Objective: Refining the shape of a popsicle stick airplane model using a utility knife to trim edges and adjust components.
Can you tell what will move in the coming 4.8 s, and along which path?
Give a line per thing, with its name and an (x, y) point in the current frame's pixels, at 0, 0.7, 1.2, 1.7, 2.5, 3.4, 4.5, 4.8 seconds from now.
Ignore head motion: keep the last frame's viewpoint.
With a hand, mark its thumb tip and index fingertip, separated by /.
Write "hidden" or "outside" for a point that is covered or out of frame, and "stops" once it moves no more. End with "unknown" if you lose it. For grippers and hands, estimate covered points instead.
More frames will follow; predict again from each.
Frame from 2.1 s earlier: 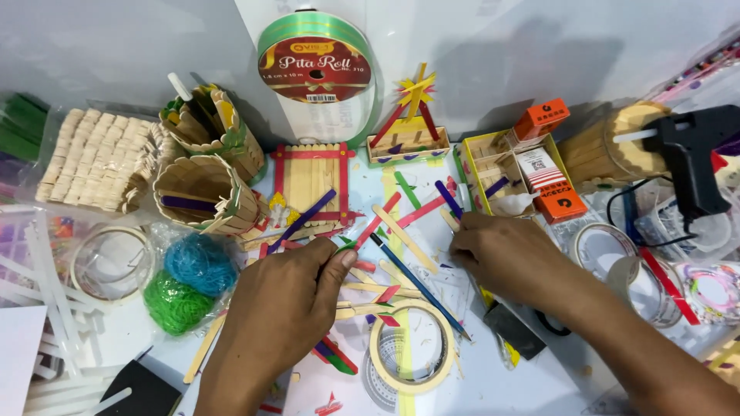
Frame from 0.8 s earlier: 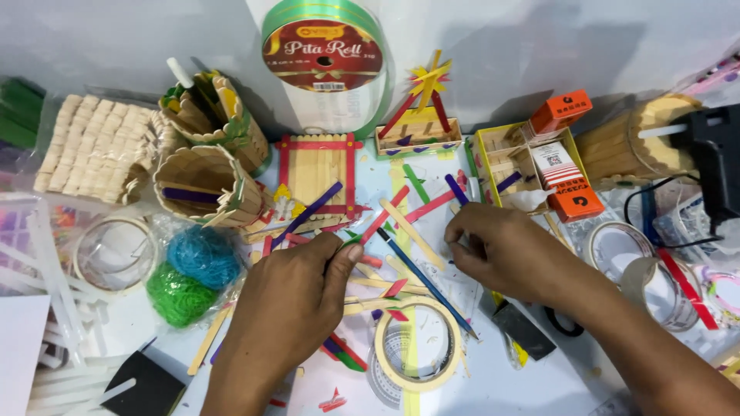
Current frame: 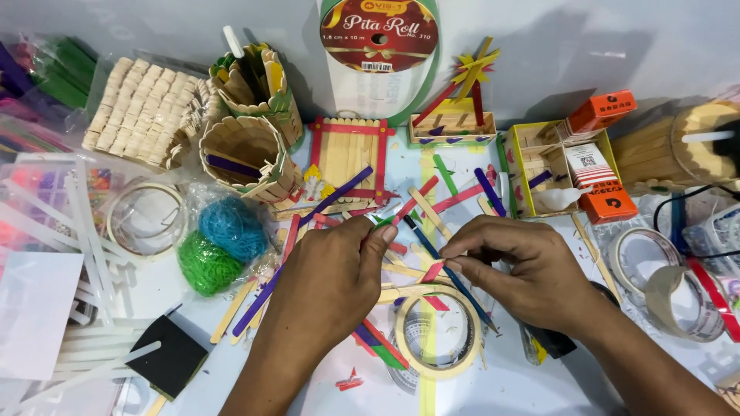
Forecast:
popsicle stick airplane model: (387, 294) (387, 296) (388, 298) (390, 299) (444, 306) (435, 305) (413, 288) (421, 296)
small wooden sliver: (441, 260) (431, 250) (453, 257) (454, 258) (473, 250) (471, 255) (473, 247) (470, 260)
left hand: (389, 233)/(364, 259) (388, 233)/(365, 262) (388, 234)/(366, 259) (391, 234)/(371, 257) (483, 319)/(475, 266) (464, 290)/(477, 254) (443, 274)/(456, 254) (451, 281)/(466, 269)
right hand: (450, 261)/(439, 257) (458, 262)/(426, 246) (460, 260)/(449, 253) (466, 261)/(452, 251) (483, 255)/(480, 244) (478, 260)/(475, 249) (486, 248)/(478, 237) (482, 262)/(469, 249)

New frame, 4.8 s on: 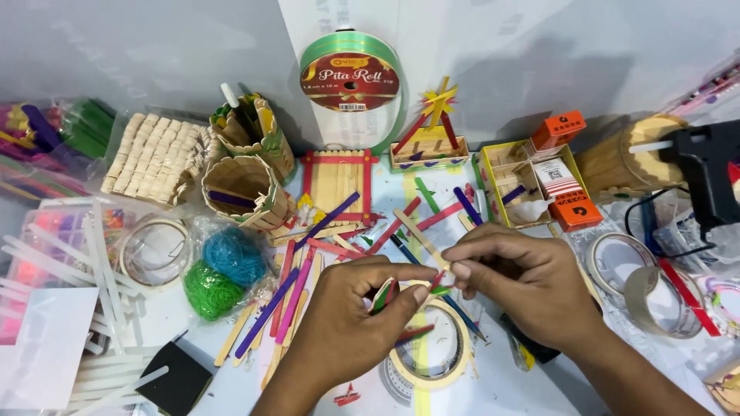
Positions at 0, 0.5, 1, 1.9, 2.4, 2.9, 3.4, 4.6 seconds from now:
popsicle stick airplane model: (399, 303) (399, 305) (405, 297) (418, 340) stops
small wooden sliver: (445, 269) (442, 274) (415, 258) (416, 262) (434, 269) (442, 277) (455, 297) (467, 317)
utility knife with yellow end: (518, 349) (518, 349) (518, 349) (518, 349) (528, 332) (542, 281) (510, 322) (505, 332)
small black sanding block: (534, 342) (534, 342) (534, 342) (534, 342) (518, 330) (503, 300) (485, 261) (485, 261)
left hand: (428, 289)/(443, 277) (427, 288)/(434, 275) (414, 266)/(410, 247) (409, 260)/(416, 259) (427, 270)/(434, 268) (435, 277)/(444, 282) (443, 287)/(453, 298) (453, 303)/(468, 317)
right hand: (455, 270)/(444, 259) (452, 280)/(440, 269) (457, 264)/(465, 258) (532, 284)/(525, 276) (500, 298)/(513, 295) (536, 275)/(524, 263) (508, 320)/(494, 285) (483, 337)/(488, 293)

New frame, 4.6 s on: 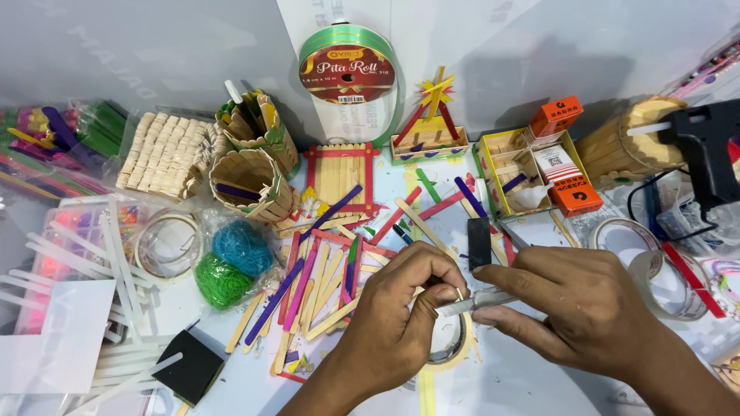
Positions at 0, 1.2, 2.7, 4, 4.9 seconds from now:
small wooden sliver: (459, 295) (457, 297) (462, 305) (468, 304) (440, 270)
utility knife with yellow end: (487, 299) (486, 299) (488, 305) (491, 302) (503, 245)
left hand: (445, 282)/(460, 294) (447, 285)/(456, 299) (441, 295)/(457, 307) (447, 299)/(459, 311) (440, 268)/(444, 274)
right hand: (476, 316)/(481, 274) (474, 317)/(482, 273) (473, 324)/(481, 280) (478, 322)/(484, 272) (503, 277)/(528, 269)

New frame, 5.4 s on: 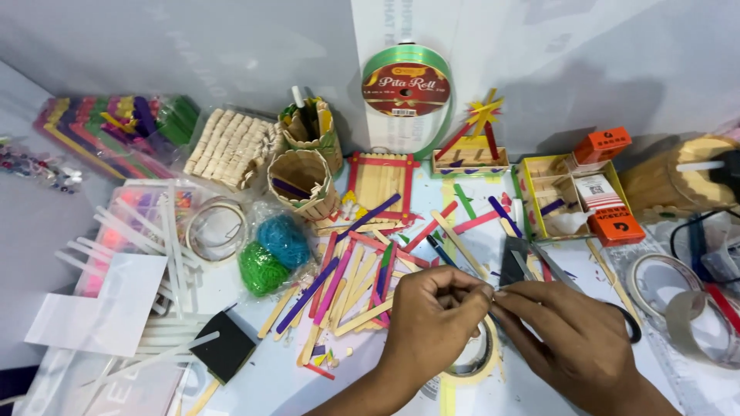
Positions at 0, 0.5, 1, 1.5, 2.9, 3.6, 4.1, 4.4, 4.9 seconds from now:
popsicle stick airplane model: (379, 304) (379, 304) (423, 299) (467, 313) (474, 319) (476, 320) (469, 317) (467, 320) (467, 351)
small wooden sliver: (491, 297) (515, 274) (496, 273) (491, 289) (492, 292) (492, 291) (501, 282) (502, 284) (495, 296)
left hand: (490, 290)/(492, 297) (452, 265)/(452, 270) (430, 293)/(419, 298) (461, 322)/(464, 306) (464, 322)/(483, 297) (466, 324)/(488, 292) (470, 328)/(471, 311) (476, 333)/(468, 317) (490, 298)/(491, 299)
right hand: (494, 312)/(503, 300) (526, 279)/(526, 281) (501, 290)/(498, 281) (504, 294)/(501, 286) (503, 297)/(501, 295) (503, 295)/(498, 291) (511, 279)/(502, 283) (511, 281)/(504, 289) (501, 290)/(500, 302)

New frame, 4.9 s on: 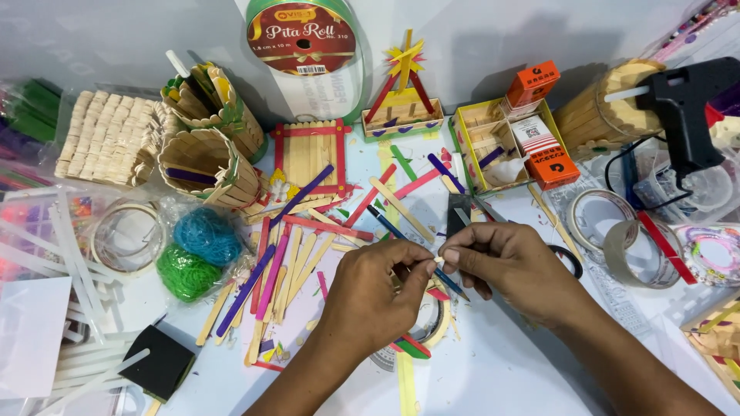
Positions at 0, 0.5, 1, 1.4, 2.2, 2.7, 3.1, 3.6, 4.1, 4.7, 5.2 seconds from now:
popsicle stick airplane model: (414, 324) (414, 324) (378, 301) (371, 303) (370, 294) (372, 291) (371, 292) (370, 291) (371, 290) (375, 294) (407, 323)
small wooden sliver: (438, 261) (437, 258) (435, 260) (431, 261) (431, 263) (431, 262) (433, 263) (433, 260) (433, 260) (434, 259) (427, 242)
left hand: (431, 265)/(433, 266) (432, 263)/(430, 266) (381, 267)/(359, 233) (381, 261)/(378, 256) (379, 251)/(379, 246) (379, 252)/(376, 244) (379, 254)/(376, 247) (377, 253)/(375, 244) (378, 253)/(375, 244) (384, 254)/(382, 249) (425, 274)/(414, 264)
right hand: (444, 253)/(445, 265) (443, 258)/(441, 257) (443, 257)/(438, 262) (443, 264)/(435, 262) (440, 264)/(432, 264) (439, 261)/(433, 263) (441, 261)/(433, 263) (439, 259)/(431, 262) (440, 257)/(432, 262) (442, 256)/(433, 261) (437, 241)/(429, 241)

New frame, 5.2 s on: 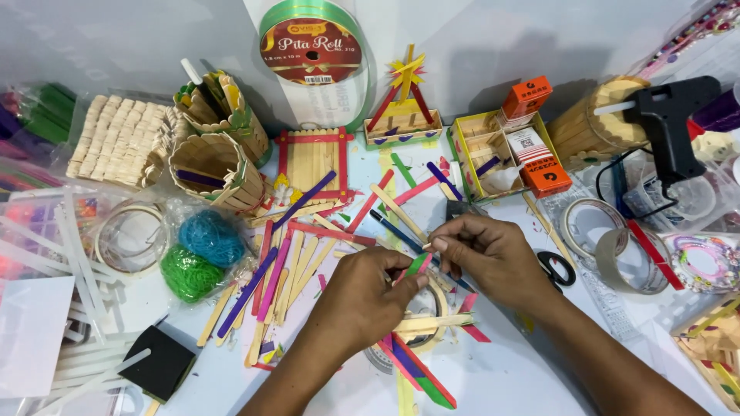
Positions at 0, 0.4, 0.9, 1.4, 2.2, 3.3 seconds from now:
left hand: (425, 276)/(414, 267) (424, 278)/(415, 259) (425, 277)/(422, 254) (423, 274)/(423, 242) (426, 276)/(421, 246) (431, 281)/(428, 253)

